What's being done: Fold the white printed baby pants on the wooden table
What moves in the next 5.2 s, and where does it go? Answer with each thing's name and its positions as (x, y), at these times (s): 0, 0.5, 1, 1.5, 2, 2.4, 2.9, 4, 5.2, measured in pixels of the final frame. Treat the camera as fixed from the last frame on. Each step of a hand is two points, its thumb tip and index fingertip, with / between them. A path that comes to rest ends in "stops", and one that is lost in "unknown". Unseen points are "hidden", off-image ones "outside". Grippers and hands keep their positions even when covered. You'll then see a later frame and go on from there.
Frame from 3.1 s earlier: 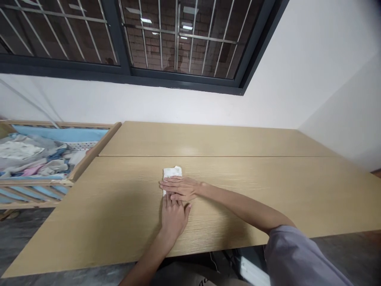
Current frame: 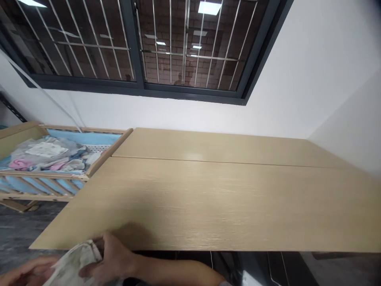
white printed baby pants: (74, 266) (67, 265) (151, 210) (173, 192) (174, 192) (175, 191) (173, 191) (159, 197) (158, 197)
right hand: outside/(89, 248) (102, 263)/(94, 252) (179, 177)/(179, 172) (195, 158)/(191, 157) (191, 159)/(192, 158) (194, 160)/(195, 161) (194, 161)/(194, 160) (162, 159)/(163, 156) (160, 175)/(156, 167)

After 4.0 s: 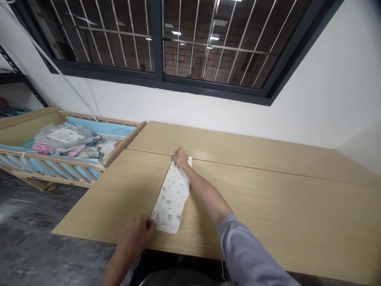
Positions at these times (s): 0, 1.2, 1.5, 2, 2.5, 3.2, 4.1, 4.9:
white printed baby pants: (173, 195) (172, 194) (172, 194) (175, 189) (179, 203) (182, 180) (183, 174) (183, 174)
left hand: (151, 221)/(149, 232) (171, 247)/(170, 229) (172, 247)/(170, 229) (165, 226)/(165, 221) (159, 250)/(171, 251) (176, 166)/(177, 167) (189, 205)/(179, 194) (188, 207)/(182, 191)
right hand: (176, 155)/(177, 153) (174, 172)/(169, 163) (176, 164)/(172, 155) (177, 228)/(170, 222) (188, 255)/(181, 248) (190, 168)/(189, 164) (171, 193)/(162, 182) (178, 166)/(174, 158)

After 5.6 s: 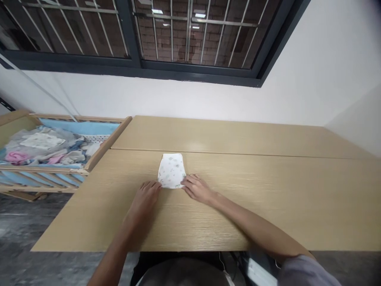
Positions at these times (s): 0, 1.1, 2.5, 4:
white printed baby pants: (171, 171) (174, 166) (174, 166) (179, 174)
left hand: (159, 190)/(164, 189) (164, 159)/(164, 158) (168, 175)/(171, 167) (191, 197)/(181, 184)
right hand: (184, 188)/(182, 186) (185, 157)/(184, 153) (184, 173)/(180, 161) (177, 181)/(167, 172)

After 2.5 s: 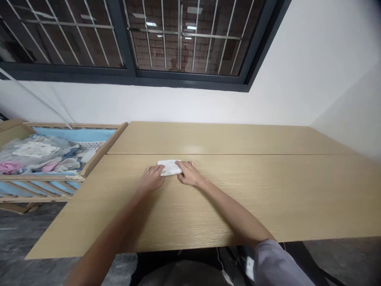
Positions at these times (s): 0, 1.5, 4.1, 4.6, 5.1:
white printed baby pants: (170, 168) (175, 175) outside outside outside
left hand: (164, 177)/(167, 169) (186, 197)/(176, 185) outside outside (32, 283)/(31, 265)
right hand: (179, 174)/(175, 163) (172, 182)/(162, 174) (111, 277)/(121, 264) outside/(112, 278) outside/(127, 274)

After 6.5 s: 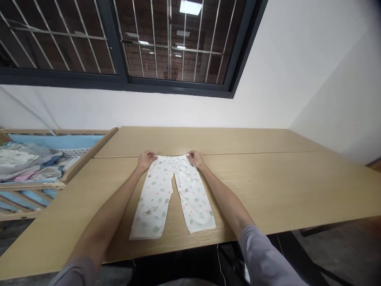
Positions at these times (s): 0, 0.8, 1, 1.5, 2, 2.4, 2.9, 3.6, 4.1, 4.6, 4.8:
white printed baby pants: (173, 189) (171, 191) (172, 191) (155, 198) (151, 200) (148, 198) (148, 198) (148, 198) (151, 196) (156, 202) (155, 191)
left hand: (158, 158)/(155, 156) (225, 225)/(217, 226) (217, 224)/(214, 228) (147, 228)/(143, 248) (131, 236)/(126, 245) (154, 263)/(147, 236) (153, 261)/(153, 236) (149, 258)/(150, 237) (142, 254)/(147, 238) (139, 238)/(150, 227) (146, 187)/(149, 181)
right hand: (188, 156)/(188, 155) (186, 158)/(187, 158) (186, 158)/(187, 157) (168, 153)/(169, 150) (150, 154)/(155, 152) (134, 229)/(120, 212) (144, 208)/(134, 196) (153, 169)/(150, 160) (159, 259)/(156, 241) (173, 238)/(164, 237) (169, 186)/(164, 183)

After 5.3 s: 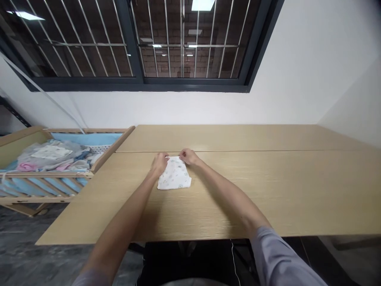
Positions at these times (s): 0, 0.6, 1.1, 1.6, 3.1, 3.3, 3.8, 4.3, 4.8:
white printed baby pants: (174, 173) (174, 171) (174, 171) (174, 171) (177, 167) stops
left hand: (168, 157)/(169, 156) (183, 199)/(172, 191) (181, 199)/(171, 188) (177, 196)/(172, 188) (165, 159)/(166, 161) (166, 159)/(166, 160) (180, 169)/(175, 158) (178, 170)/(171, 159) (175, 176)/(173, 164)
right hand: (181, 157)/(179, 157) (162, 190)/(153, 181) (168, 172)/(162, 165) (170, 161)/(167, 150) (186, 158)/(186, 155) (186, 156)/(187, 151) (177, 172)/(175, 160) (182, 167)/(183, 158) (184, 176)/(181, 161)

